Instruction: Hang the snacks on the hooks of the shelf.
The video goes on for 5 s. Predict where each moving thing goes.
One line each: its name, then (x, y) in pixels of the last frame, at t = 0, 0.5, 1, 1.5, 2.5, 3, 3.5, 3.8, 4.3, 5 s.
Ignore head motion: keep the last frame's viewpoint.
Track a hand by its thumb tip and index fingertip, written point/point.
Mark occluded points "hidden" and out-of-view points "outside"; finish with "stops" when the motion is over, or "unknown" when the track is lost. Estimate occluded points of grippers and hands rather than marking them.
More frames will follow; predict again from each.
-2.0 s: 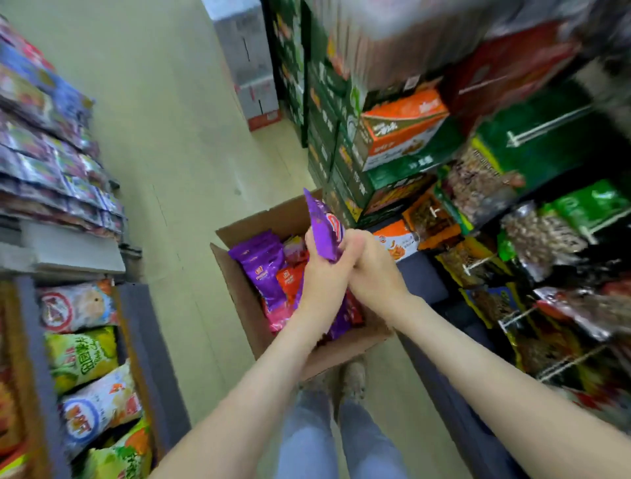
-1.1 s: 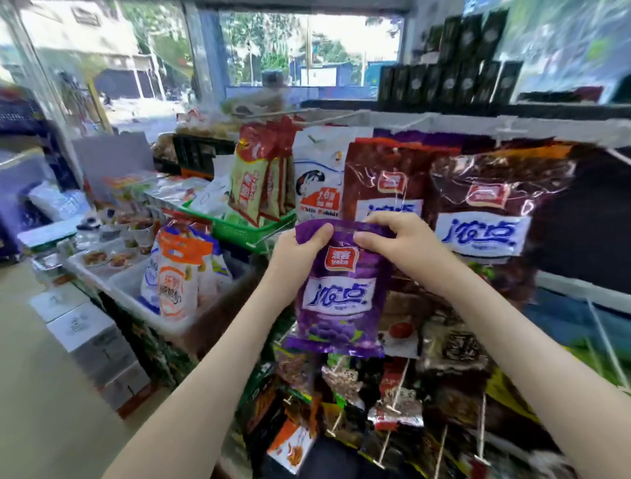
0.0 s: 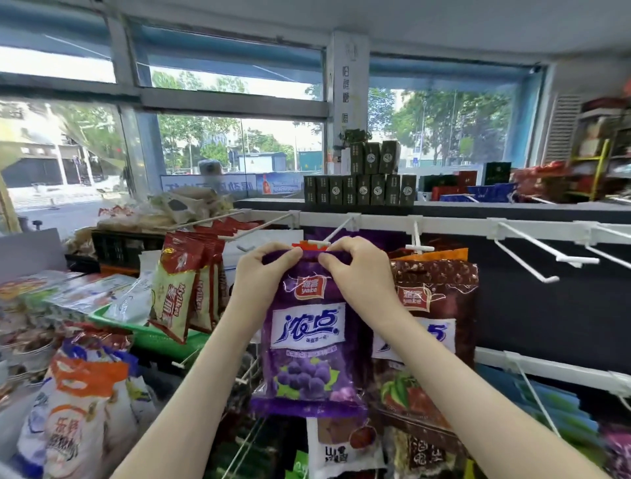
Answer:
purple grape candy bag with white label: (310, 331) (311, 325) (305, 335) (382, 363) (426, 349) (418, 337) (417, 344) stops
left hand: (303, 252)/(303, 254) (302, 242)/(305, 248) (302, 250)/(300, 257) (377, 269)/(372, 275) (404, 268)/(383, 244) (397, 342)/(394, 314) outside outside outside outside
right hand: (320, 252)/(323, 250) (327, 247)/(326, 249) (320, 251)/(317, 256) (391, 279)/(394, 285) (426, 265)/(441, 255) (418, 346)/(424, 308) outside outside outside outside

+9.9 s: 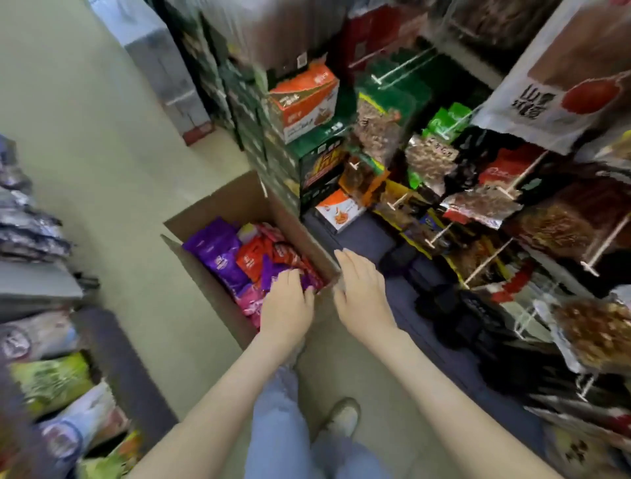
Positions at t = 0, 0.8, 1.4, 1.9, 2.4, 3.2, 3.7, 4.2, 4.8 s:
purple Meijue gummy bag: (276, 272) (274, 271) (273, 246) (387, 216) hidden hidden hidden hidden hidden
left hand: (307, 287)/(299, 275) (271, 283)/(256, 285) (287, 254)/(291, 260) (399, 206)/(403, 207) unknown
right hand: (340, 292)/(338, 257) (286, 278)/(289, 260) (283, 249)/(284, 248) (387, 189)/(374, 190) unknown

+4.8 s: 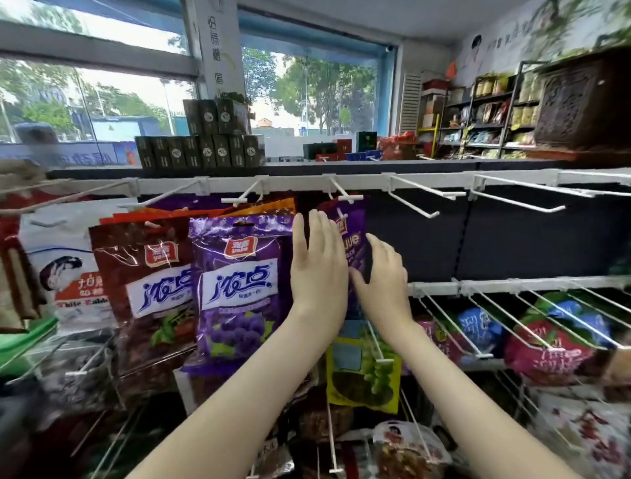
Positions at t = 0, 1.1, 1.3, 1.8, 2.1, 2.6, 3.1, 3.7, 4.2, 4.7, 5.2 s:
purple Meijue gummy bag: (347, 252) hidden hidden hidden hidden hidden hidden (351, 286) (351, 286) hidden hidden
purple Meijue gummy bag: outside outside outside outside outside outside outside (377, 433) (372, 327) (344, 274) (352, 280)
left hand: (336, 257)/(332, 208) outside outside outside outside outside outside (365, 420)/(377, 417) (356, 245)/(350, 252) (324, 197)/(314, 202) (327, 204)/(312, 208)
right hand: (351, 266)/(369, 232) outside outside outside outside outside outside (364, 379)/(354, 385) (376, 257)/(378, 260) (348, 206)/(347, 209) (356, 211)/(353, 215)

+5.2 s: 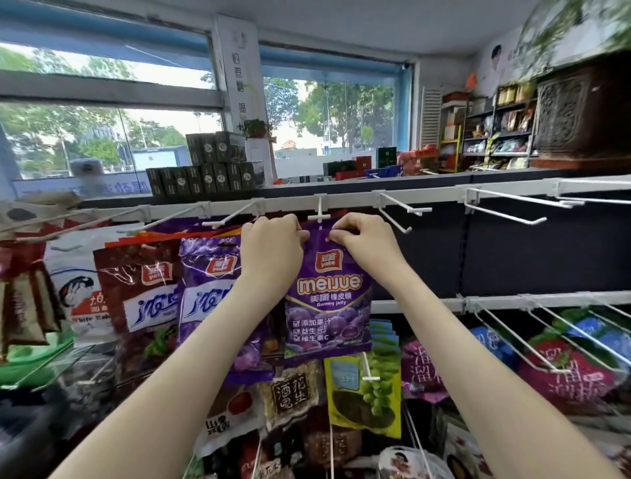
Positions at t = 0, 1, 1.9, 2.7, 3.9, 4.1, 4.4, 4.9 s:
purple Meijue gummy bag: (329, 294) (329, 265) hidden hidden hidden hidden (326, 263) (326, 263)
left hand: (302, 222)/(291, 227) (315, 277)/(307, 246) outside outside outside outside outside (384, 403)/(370, 418)
right hand: (331, 228)/(329, 231) (326, 276)/(337, 242) outside outside outside outside outside (412, 403)/(412, 409)

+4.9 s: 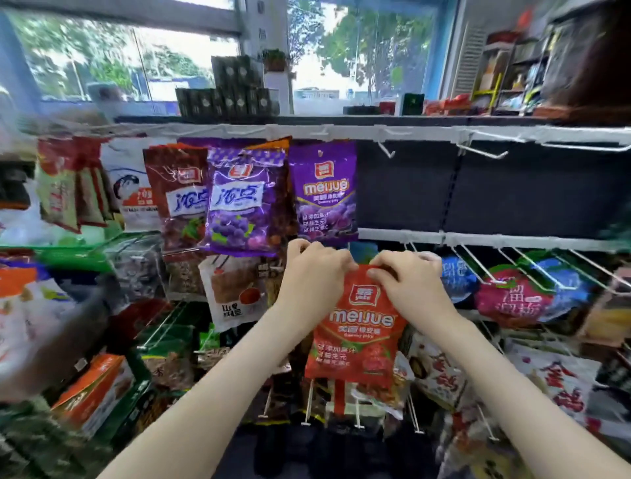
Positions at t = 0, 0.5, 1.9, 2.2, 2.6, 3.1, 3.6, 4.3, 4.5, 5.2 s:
red Meijue gummy bag: (357, 324) (342, 223) (322, 207) (318, 196) (315, 203) stops
red Meijue gummy bag: outside outside outside outside outside outside outside outside outside (194, 384)
left hand: (348, 262)/(339, 275) (322, 163)/(320, 174) (305, 164)/(308, 143) (305, 217)/(308, 186) (231, 394)/(219, 360) outside outside outside outside (155, 348)/(160, 349)
right hand: (368, 266)/(367, 270) (346, 162)/(347, 165) (328, 163)/(336, 140) (317, 225)/(324, 185) (239, 385)/(232, 339) outside outside outside outside (178, 340)/(177, 342)

